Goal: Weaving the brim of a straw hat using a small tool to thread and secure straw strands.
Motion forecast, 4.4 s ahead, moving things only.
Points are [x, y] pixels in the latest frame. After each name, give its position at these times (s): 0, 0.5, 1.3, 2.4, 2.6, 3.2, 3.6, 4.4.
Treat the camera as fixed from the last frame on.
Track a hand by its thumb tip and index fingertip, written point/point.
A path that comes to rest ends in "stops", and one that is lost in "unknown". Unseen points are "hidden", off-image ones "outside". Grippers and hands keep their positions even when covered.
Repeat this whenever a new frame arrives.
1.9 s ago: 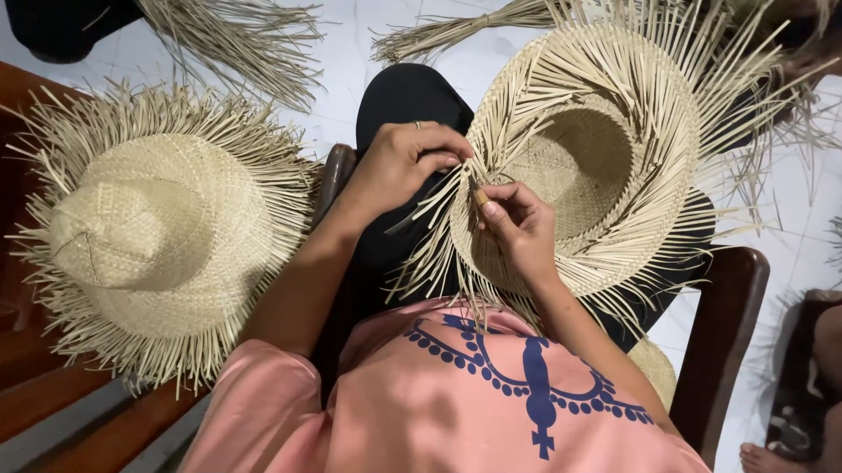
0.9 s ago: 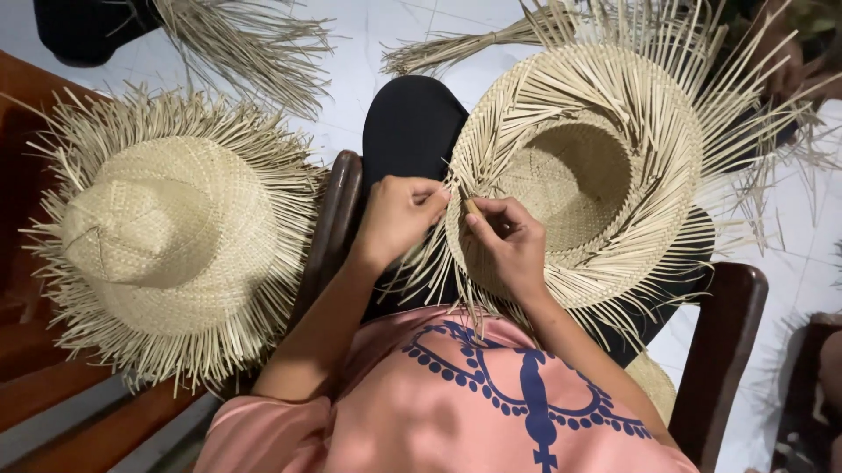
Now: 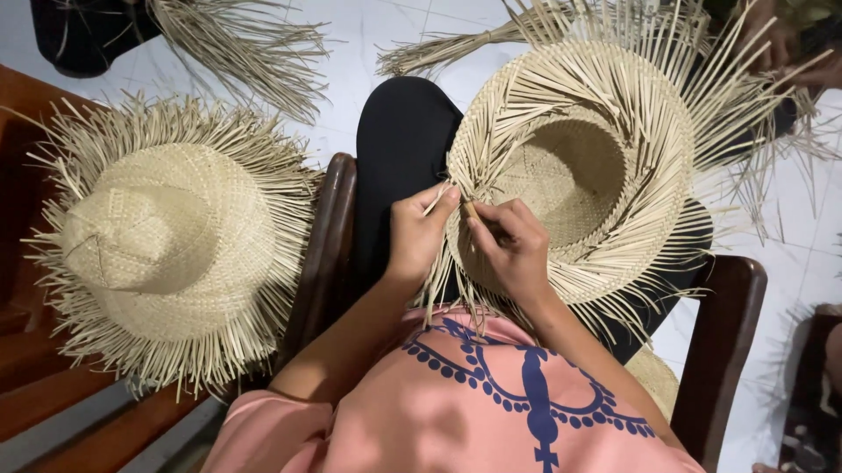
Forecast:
small wooden-handled weaving tool: [470, 209] [473, 226] [484, 243] [475, 234] [473, 234] [478, 243] [488, 254] [496, 259]
left hand: [455, 189]/[452, 180] [452, 189]/[443, 176] [435, 179]/[440, 164] [435, 171]/[431, 146] [437, 169]/[427, 143] [440, 185]/[422, 162] [440, 185]/[429, 164] [444, 181]/[442, 174]
right hand: [468, 219]/[473, 206] [484, 227]/[472, 214] [495, 246]/[482, 228] [484, 236]/[471, 217] [482, 237]/[472, 218] [489, 246]/[478, 228] [502, 262]/[490, 245] [507, 265]/[496, 248]

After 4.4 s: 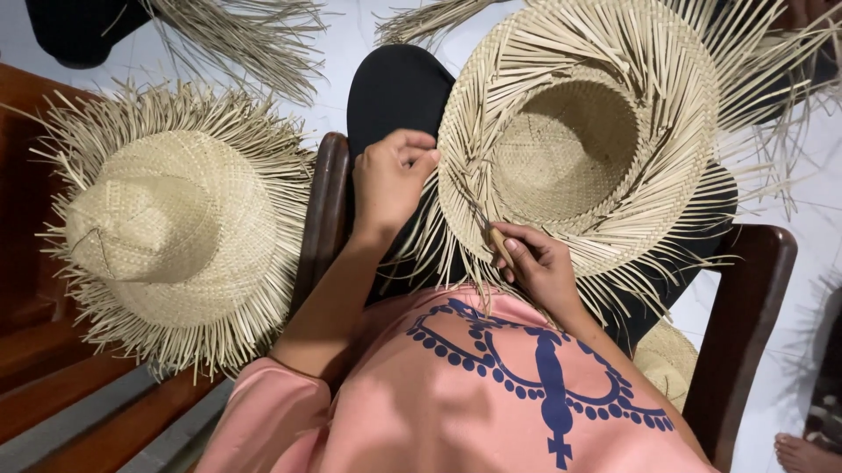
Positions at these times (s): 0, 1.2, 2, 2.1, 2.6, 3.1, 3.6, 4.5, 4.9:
unfinished straw hat with long loose strands: [578, 139] [578, 164] [581, 115] [582, 115] [582, 118] [585, 125] stops
small wooden-handled weaving tool: [495, 235] [540, 227] [522, 132] [518, 132] [520, 134] [480, 162] stops
left hand: [434, 154]/[432, 147] [445, 129]/[449, 129] [446, 115]/[458, 112] [448, 112]/[460, 108] [449, 121]/[451, 111] [446, 148]/[455, 142] [445, 143]/[454, 139] stops
right hand: [506, 241]/[495, 223] [532, 241]/[539, 227] [472, 153]/[505, 146] [468, 153]/[499, 147] [470, 152]/[500, 146] [484, 191]/[479, 160] stops

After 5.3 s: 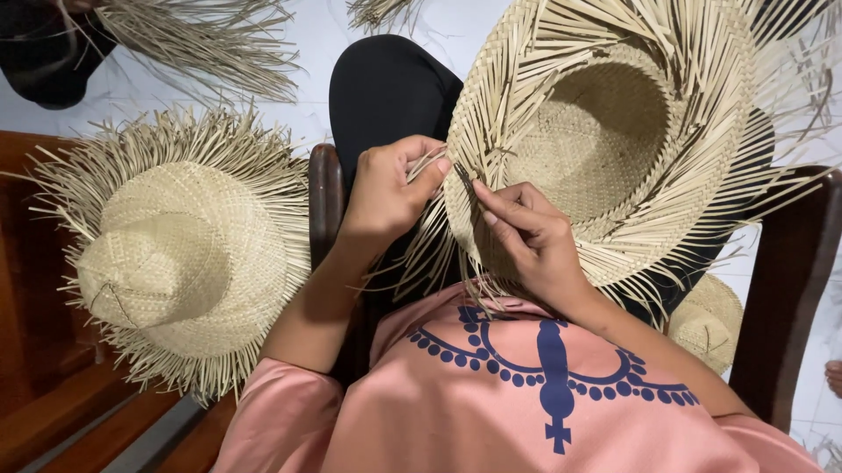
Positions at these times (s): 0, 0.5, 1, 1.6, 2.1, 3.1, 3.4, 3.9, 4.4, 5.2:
right hand: [485, 216]/[474, 186] [485, 217]/[474, 187] [486, 216]/[475, 186] [481, 212]/[476, 187] [483, 208]/[475, 184] [491, 212]/[478, 189] [500, 210]/[481, 188] [486, 203]/[478, 181] [484, 201]/[479, 178] [470, 203]/[476, 185]

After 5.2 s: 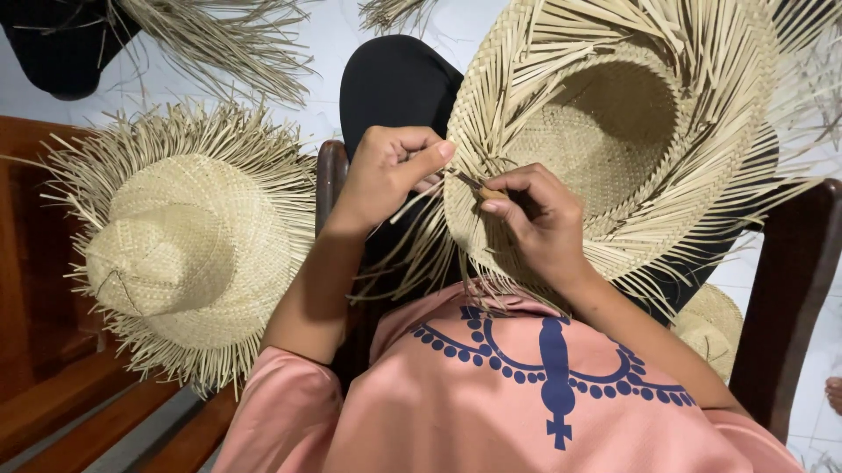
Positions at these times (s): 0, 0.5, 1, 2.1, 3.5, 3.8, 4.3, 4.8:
left hand: [452, 147]/[454, 164] [447, 171]/[462, 172] [414, 137]/[443, 156] [449, 151]/[452, 145] [448, 141]/[454, 138] [442, 148]/[432, 149] [440, 184]/[417, 180] [453, 174]/[445, 162]

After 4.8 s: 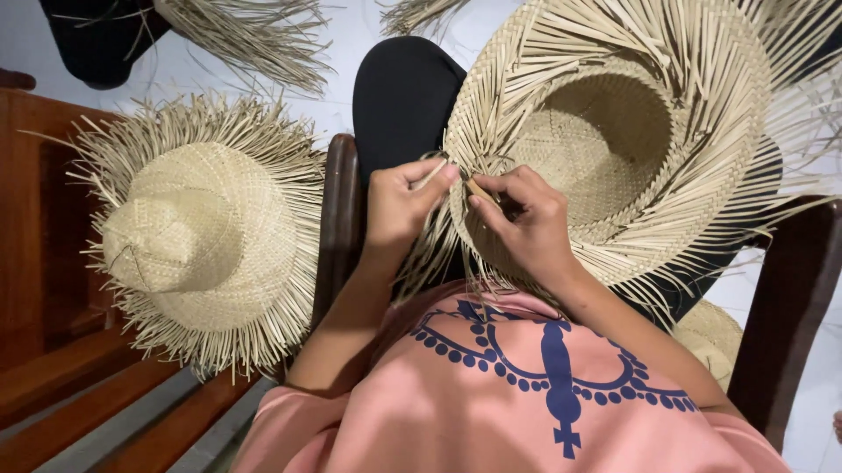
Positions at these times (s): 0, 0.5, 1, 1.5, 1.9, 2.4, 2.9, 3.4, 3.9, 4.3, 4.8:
small wooden-handled weaving tool: [475, 187] [480, 197] [509, 230] [517, 243] [528, 239] [550, 217] [563, 180] [509, 151] [518, 148] [501, 172] [489, 175]
left hand: [458, 169]/[451, 157] [453, 170]/[451, 162] [448, 165]/[445, 149] [448, 166]/[446, 153] [448, 167]/[448, 157] [451, 172]/[454, 166] [450, 134]/[457, 129] [446, 126]/[451, 122] [448, 141]/[455, 140] [445, 155]/[457, 151] [453, 157]/[466, 151]
right hand: [471, 197]/[475, 177] [487, 210]/[476, 188] [517, 239]/[506, 219] [527, 254]/[517, 234] [536, 248]/[531, 226] [537, 232]/[533, 194] [538, 197]/[544, 181] [473, 177]/[495, 156] [475, 167]/[501, 149] [507, 201]/[494, 168] [500, 204]/[485, 179]

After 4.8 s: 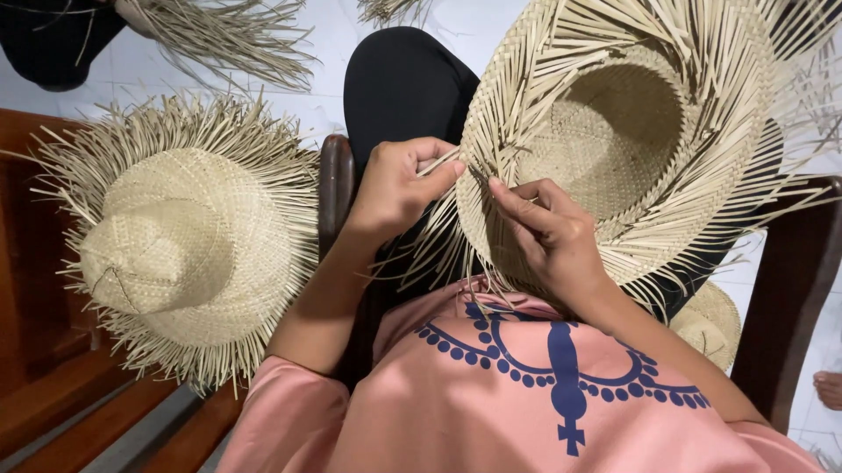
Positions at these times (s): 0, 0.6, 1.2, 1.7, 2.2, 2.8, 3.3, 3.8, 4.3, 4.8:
left hand: [456, 166]/[469, 160] [463, 164]/[473, 161] [460, 166]/[470, 162] [461, 154]/[469, 159] [458, 154]/[468, 154] [459, 157]/[470, 157] [457, 161]/[470, 162] [453, 151]/[467, 163] [435, 135]/[453, 148] [459, 160]/[463, 163]
right hand: [505, 212]/[490, 188] [502, 205]/[493, 183] [500, 210]/[492, 187] [493, 206]/[490, 180] [496, 201]/[487, 178] [494, 201]/[485, 175] [495, 194]/[500, 178] [491, 200]/[493, 187] [496, 189]/[496, 170] [493, 190]/[493, 172]

